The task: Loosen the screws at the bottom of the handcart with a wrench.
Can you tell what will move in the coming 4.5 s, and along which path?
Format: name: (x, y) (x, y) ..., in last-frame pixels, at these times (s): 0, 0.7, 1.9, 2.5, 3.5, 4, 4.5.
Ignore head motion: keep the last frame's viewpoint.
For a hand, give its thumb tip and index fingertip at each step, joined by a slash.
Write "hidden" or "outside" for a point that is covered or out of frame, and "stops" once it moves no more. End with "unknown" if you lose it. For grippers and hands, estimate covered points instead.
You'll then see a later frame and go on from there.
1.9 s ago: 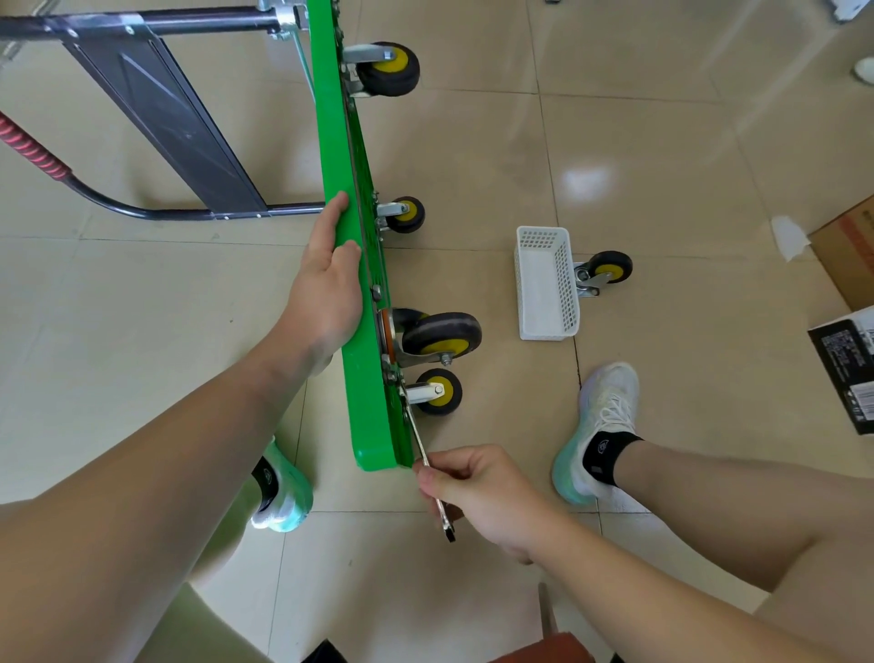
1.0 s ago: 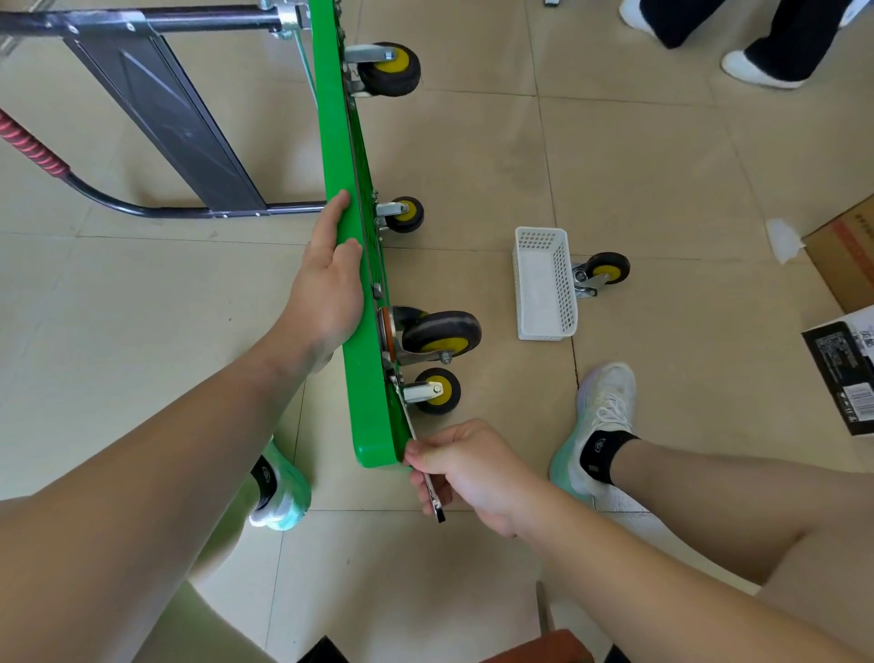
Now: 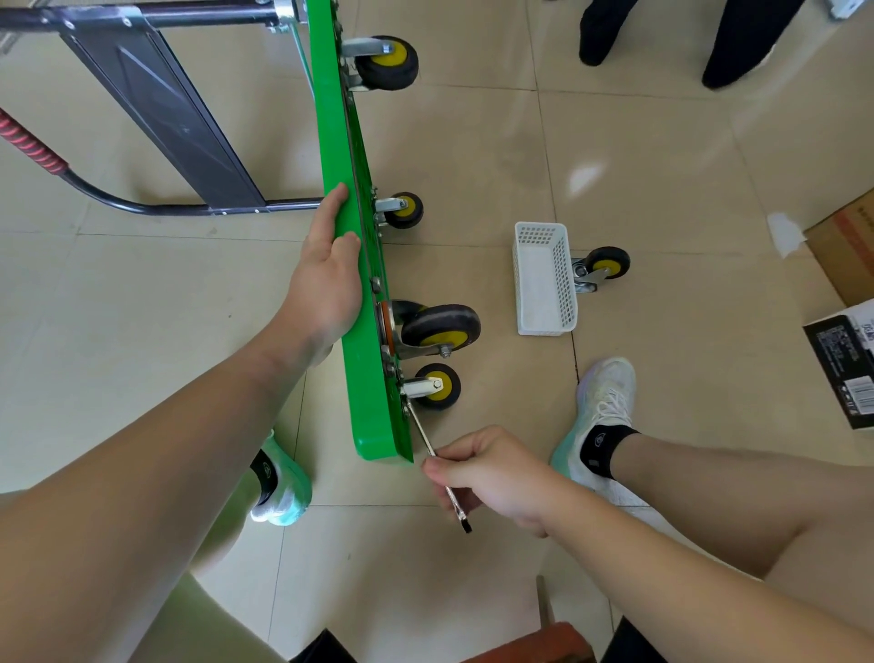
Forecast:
silver open-end wrench: (436, 459) (416, 448) (431, 453) (414, 438) (432, 436) (420, 441) (411, 431)
left hand: (341, 237)/(342, 185) (342, 237)/(343, 184) (340, 237)/(341, 184) (341, 242)/(342, 189) (343, 248)/(342, 193) (352, 276)/(344, 212) (346, 274)/(341, 213)
right hand: (420, 465)/(422, 483) (401, 450)/(401, 469) (421, 457)/(419, 470) (402, 442)/(399, 454) (423, 447)/(419, 461) (407, 450)/(408, 463) (404, 442)/(397, 443)

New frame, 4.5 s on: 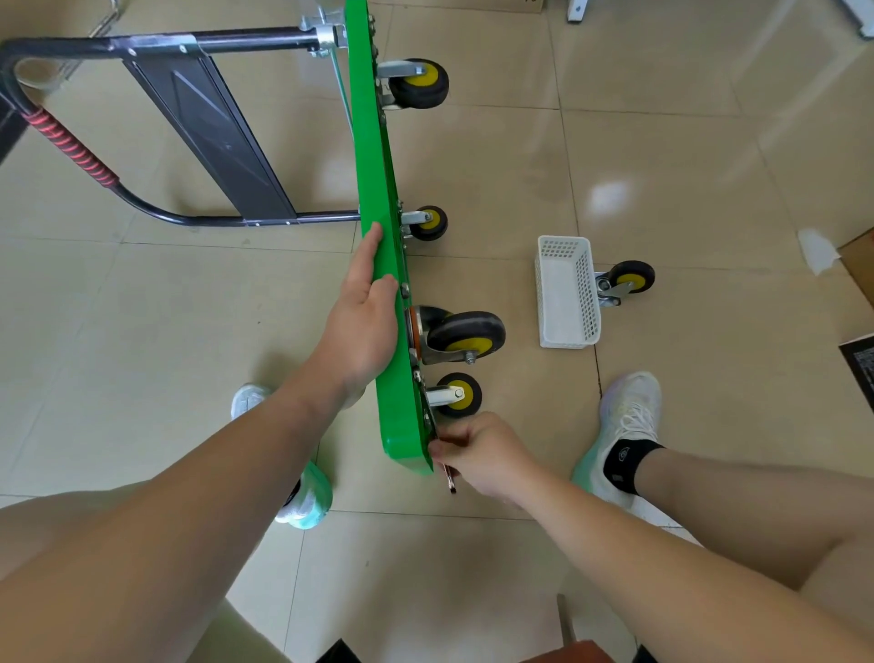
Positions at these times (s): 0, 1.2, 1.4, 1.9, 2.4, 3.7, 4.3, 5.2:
silver open-end wrench: (436, 436) (435, 441) (430, 426) (458, 446) (443, 449) (444, 447) (431, 419) (437, 442)
right hand: (429, 446)/(422, 448) (423, 454)/(420, 461) (423, 441)/(417, 430) (448, 457)/(443, 463) (434, 450)/(428, 470) (431, 449)/(430, 465) (426, 432)/(419, 423) (424, 443)/(424, 458)

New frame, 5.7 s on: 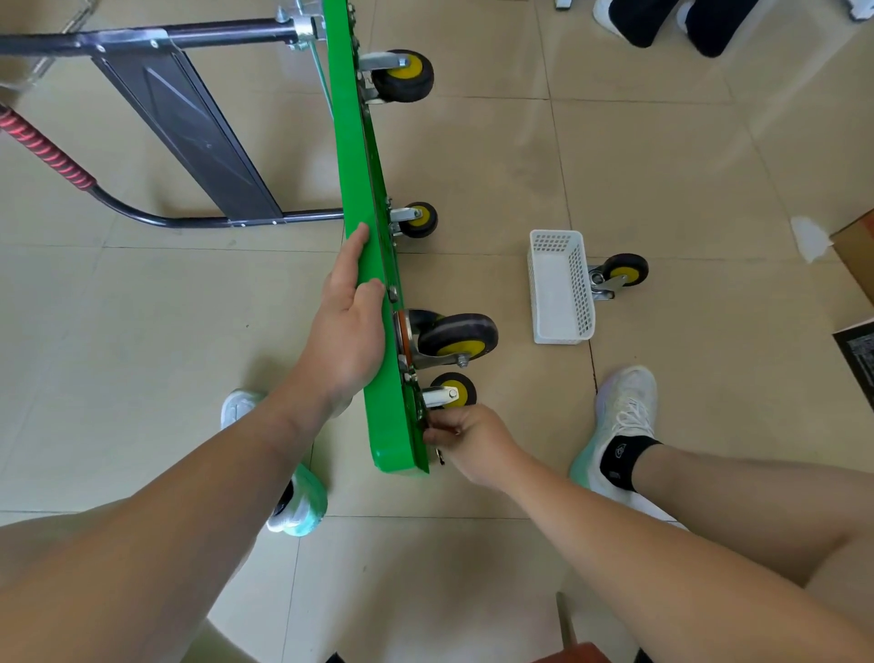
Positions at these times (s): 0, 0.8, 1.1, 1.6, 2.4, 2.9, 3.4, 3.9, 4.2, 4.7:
silver open-end wrench: (429, 422) (432, 451) (432, 432) (465, 462) (443, 455) (428, 430) (434, 442) (451, 460) (436, 440) (434, 437)
right hand: (426, 440)/(417, 430) (416, 454)/(417, 465) (425, 447)/(417, 443) (454, 475)/(459, 486) (423, 460)/(427, 485) (407, 421)/(413, 451) (421, 453)/(416, 452) (432, 468)/(438, 492) (420, 440)/(422, 470) (413, 441)/(422, 462)

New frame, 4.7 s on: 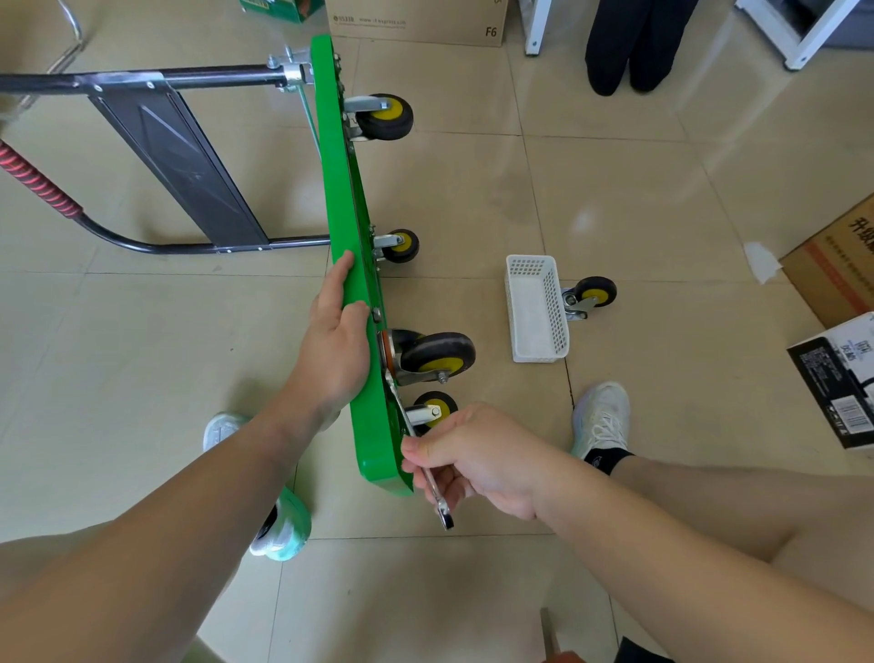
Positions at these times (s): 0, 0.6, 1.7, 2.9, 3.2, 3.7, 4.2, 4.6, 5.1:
silver open-end wrench: (415, 447) (434, 470) (423, 453) (411, 446) (436, 473) (415, 457) (413, 446) (428, 472) (413, 462)
right hand: (396, 451)/(405, 470) (422, 481)/(429, 506) (412, 460)/(405, 465) (400, 456)/(389, 451) (421, 483)/(427, 502) (397, 460)/(404, 485) (401, 457)/(396, 461) (416, 485)/(427, 509) (394, 466)/(399, 485)

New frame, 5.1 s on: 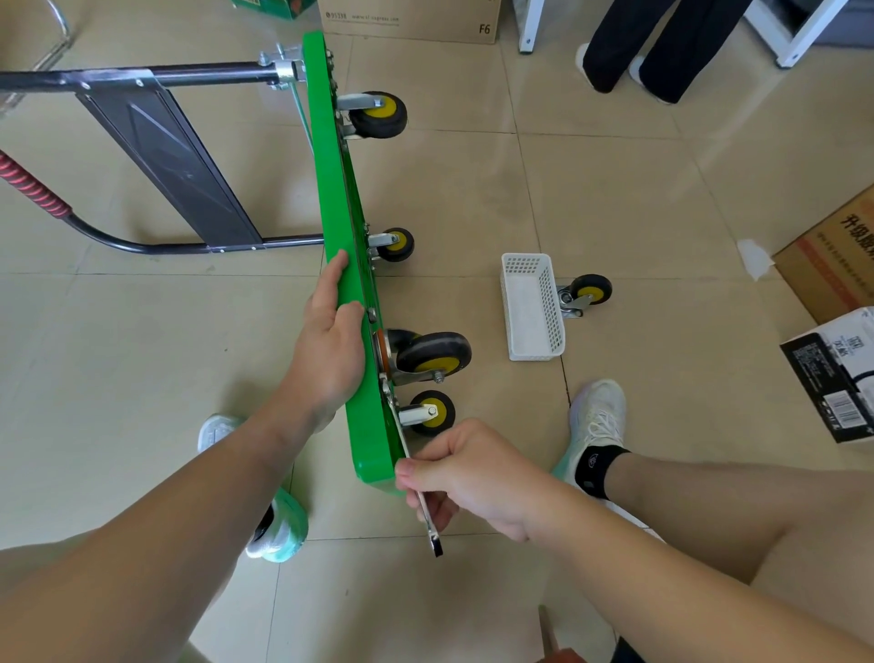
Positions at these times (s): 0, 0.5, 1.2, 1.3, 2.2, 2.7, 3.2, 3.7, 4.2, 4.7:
silver open-end wrench: (410, 463) (412, 445) (411, 461) (410, 450) (414, 466) (417, 453) (438, 445) (483, 329) (477, 291) (474, 253)
right hand: (391, 467)/(396, 487) (398, 456)/(399, 463) (391, 464)/(397, 487) (392, 459)/(397, 478) (399, 473)/(404, 493) (403, 464)/(417, 484) (432, 460)/(441, 471) (475, 345)/(476, 354) (481, 304)/(489, 289) (480, 258)/(490, 249)

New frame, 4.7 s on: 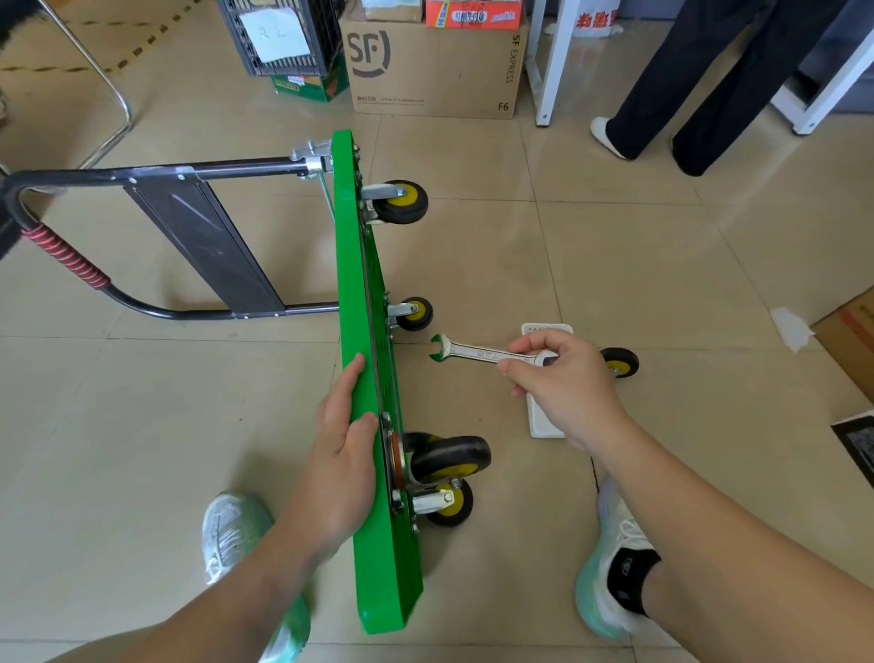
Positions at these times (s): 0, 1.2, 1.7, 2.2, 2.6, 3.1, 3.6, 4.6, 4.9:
silver open-end wrench: (493, 355) (429, 359) (403, 361) (392, 363) (387, 361) (389, 366) (396, 371) (399, 373) (391, 374)
right hand: (500, 361)/(510, 353) (414, 353)/(417, 333) (388, 340)/(384, 334) (379, 344)/(378, 337) (373, 345)/(370, 341) (373, 364)/(373, 349) (386, 336)/(387, 338) (389, 335)/(391, 341) (377, 336)/(381, 342)

